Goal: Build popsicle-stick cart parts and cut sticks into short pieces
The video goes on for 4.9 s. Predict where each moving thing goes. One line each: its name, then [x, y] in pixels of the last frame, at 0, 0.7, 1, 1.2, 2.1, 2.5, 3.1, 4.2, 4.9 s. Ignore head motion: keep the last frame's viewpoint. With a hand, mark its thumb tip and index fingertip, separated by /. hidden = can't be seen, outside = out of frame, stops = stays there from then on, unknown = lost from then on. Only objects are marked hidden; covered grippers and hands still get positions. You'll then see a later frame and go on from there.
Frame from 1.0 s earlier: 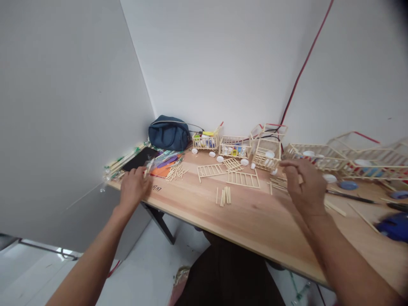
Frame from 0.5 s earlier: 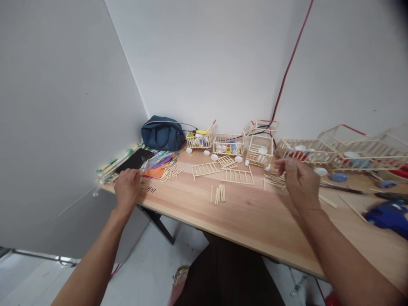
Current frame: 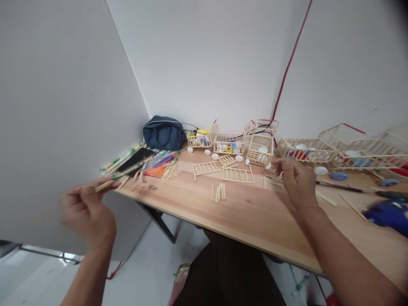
green-printed clear chopstick wrapper: [166, 173] [213, 192] [210, 214] [217, 224] [242, 259] hidden hidden hidden hidden
bamboo chopstick: [165, 173] [209, 189] [209, 211] [214, 217] [253, 232] [285, 180] [266, 184] [278, 180] [278, 180]
bamboo chopstick: [165, 173] [209, 189] [209, 211] [214, 217] [250, 231] [284, 178] [264, 183] [178, 160] [160, 165]
right hand: [286, 161]/[274, 166] [237, 206]/[241, 225] [224, 244]/[219, 264] [224, 253]/[224, 278] [259, 187]/[265, 211] [303, 149]/[306, 167] [295, 151]/[287, 171] [270, 164]/[272, 173] [270, 162]/[271, 172]

